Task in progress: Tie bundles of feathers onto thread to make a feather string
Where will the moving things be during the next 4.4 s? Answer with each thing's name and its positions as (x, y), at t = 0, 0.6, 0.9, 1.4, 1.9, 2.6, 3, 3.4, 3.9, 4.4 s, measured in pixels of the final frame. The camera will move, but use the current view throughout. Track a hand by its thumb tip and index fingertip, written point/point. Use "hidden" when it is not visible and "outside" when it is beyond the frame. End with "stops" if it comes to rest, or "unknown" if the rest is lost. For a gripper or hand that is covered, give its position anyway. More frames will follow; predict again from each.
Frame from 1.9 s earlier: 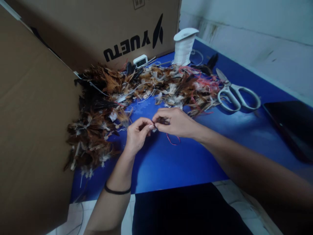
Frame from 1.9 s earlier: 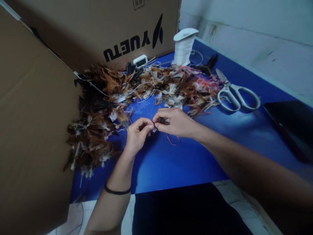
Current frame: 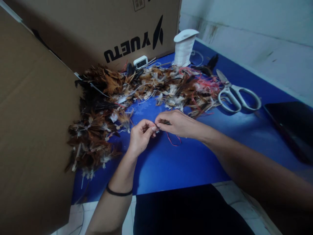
brown feather bundle: (158, 127) (156, 126) (156, 127) (159, 123) (159, 126) (164, 130) (162, 132) (160, 125) (158, 121) (151, 121)
left hand: (157, 126)/(154, 129) (154, 125)/(152, 127) (154, 127)/(150, 127) (154, 127)/(148, 127) (154, 126)/(150, 125) (156, 126)/(150, 124) (153, 124)/(147, 124) (152, 123)/(144, 123) stops
right hand: (159, 125)/(158, 127) (157, 126)/(157, 128) (158, 126)/(156, 130) (157, 126)/(155, 125) (156, 124)/(155, 124) (157, 126)/(157, 126) (158, 125)/(157, 127) (150, 128)/(157, 127) (158, 127)/(156, 129) (158, 127)/(158, 127)

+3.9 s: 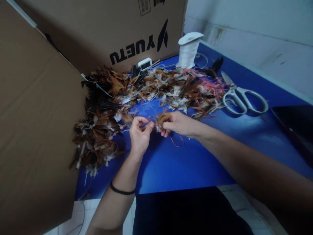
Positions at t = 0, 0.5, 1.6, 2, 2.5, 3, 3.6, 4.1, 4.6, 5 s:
brown feather bundle: (161, 121) (154, 121) (151, 121) (147, 121) (148, 117) (155, 118) hidden hidden hidden hidden
left hand: (155, 123)/(146, 123) (155, 123)/(145, 124) (153, 122)/(143, 122) (156, 121)/(157, 125) (156, 123)/(150, 125) (156, 123)/(154, 127) (114, 126)/(112, 126) (127, 127)/(126, 123) (120, 121)/(122, 119) (128, 110)/(129, 107)
right hand: (161, 128)/(159, 129) (161, 127)/(162, 127) (163, 126)/(162, 126) (161, 123)/(161, 124) (163, 120)/(160, 119) (171, 118)/(168, 118) stops

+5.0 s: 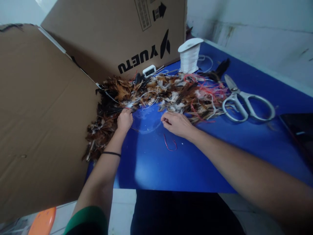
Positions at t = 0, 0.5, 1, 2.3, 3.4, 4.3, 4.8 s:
short red string: (170, 146) (170, 146) (170, 146) (170, 146) (159, 127) (153, 135) (156, 137)
small brown and white feather: hidden (135, 105) (152, 118) (164, 122) (167, 118) hidden hidden
left hand: (131, 114)/(132, 111) (133, 108)/(133, 109) (153, 118)/(148, 116) (123, 128)/(118, 125) (155, 131)/(156, 133) (148, 121)/(149, 120) (159, 103)/(160, 102)
right hand: (166, 122)/(163, 122) (166, 122)/(163, 122) (157, 126)/(157, 125) (162, 119)/(163, 118) (166, 116)/(165, 115) (157, 134)/(156, 135) (154, 140)/(158, 138)

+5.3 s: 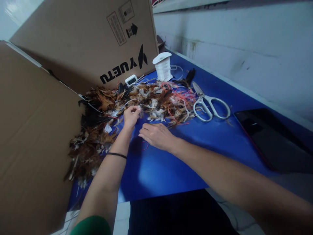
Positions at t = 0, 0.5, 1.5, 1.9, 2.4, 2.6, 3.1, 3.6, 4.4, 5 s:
fluffy tan and white feather bunch: (141, 112) (140, 128) (137, 126) (135, 126) (133, 125) (135, 126) (134, 126) (135, 125) (140, 129) (136, 127)
grey-brown downy feather: hidden hidden hidden hidden (147, 116) (141, 124) (146, 120) (143, 124) hidden hidden
left hand: (141, 109)/(139, 110) (139, 128)/(136, 129) (137, 129)/(138, 131) (136, 129)/(138, 130) (135, 128)/(137, 129) (136, 129)/(139, 130) (135, 129)/(137, 129) (138, 129)/(140, 131) (142, 131)/(145, 136) (138, 130)/(141, 133)
right hand: (141, 135)/(143, 134) (143, 130)/(141, 128) (156, 117)/(156, 114) (155, 119)/(158, 117) (150, 116)/(152, 121) (142, 123)/(146, 128) (145, 125)/(148, 119) (140, 130)/(144, 128) (139, 134)/(143, 132) (144, 127)/(145, 126)

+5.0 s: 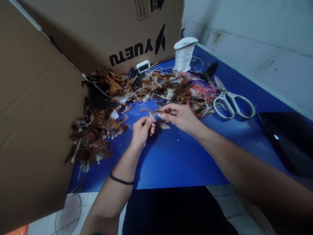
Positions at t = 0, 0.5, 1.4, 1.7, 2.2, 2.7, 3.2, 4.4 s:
fluffy tan and white feather bunch: (151, 115) (147, 114) (149, 114) (153, 116) (151, 115) (149, 114) (152, 114) (157, 118)
left hand: (153, 118)/(155, 122) (149, 115)/(150, 119) (151, 116)/(152, 120) (154, 119)/(156, 121) (152, 117)/(154, 121) (150, 117)/(152, 121) (154, 118)/(154, 122) (159, 122)/(159, 126)
right hand: (161, 116)/(160, 115) (169, 118)/(169, 119) (166, 113)/(167, 117) (162, 119)/(162, 120) (162, 120)/(160, 119) (167, 113)/(164, 110) (167, 111)/(163, 111) (166, 113)/(161, 114)

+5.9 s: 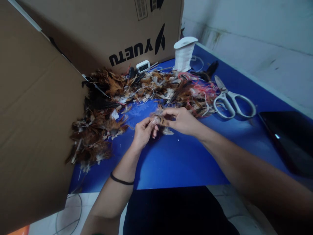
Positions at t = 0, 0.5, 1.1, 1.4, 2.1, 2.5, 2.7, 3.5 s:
fluffy tan and white feather bunch: (157, 118) (140, 109) (139, 110) (151, 114) (155, 116) (151, 114) stops
left hand: (157, 120)/(157, 127) (142, 113)/(143, 117) (142, 113)/(143, 117) (151, 117)/(151, 122) (155, 121)/(155, 125) (152, 118)/(152, 122) (150, 117)/(151, 121) (154, 119)/(153, 122)
right hand: (158, 122)/(161, 123) (168, 117)/(167, 117) (158, 120)/(159, 123) (161, 118)/(167, 124) (159, 118)/(166, 124) (160, 121)/(166, 121) (161, 121)/(164, 118) (161, 116)/(167, 112)

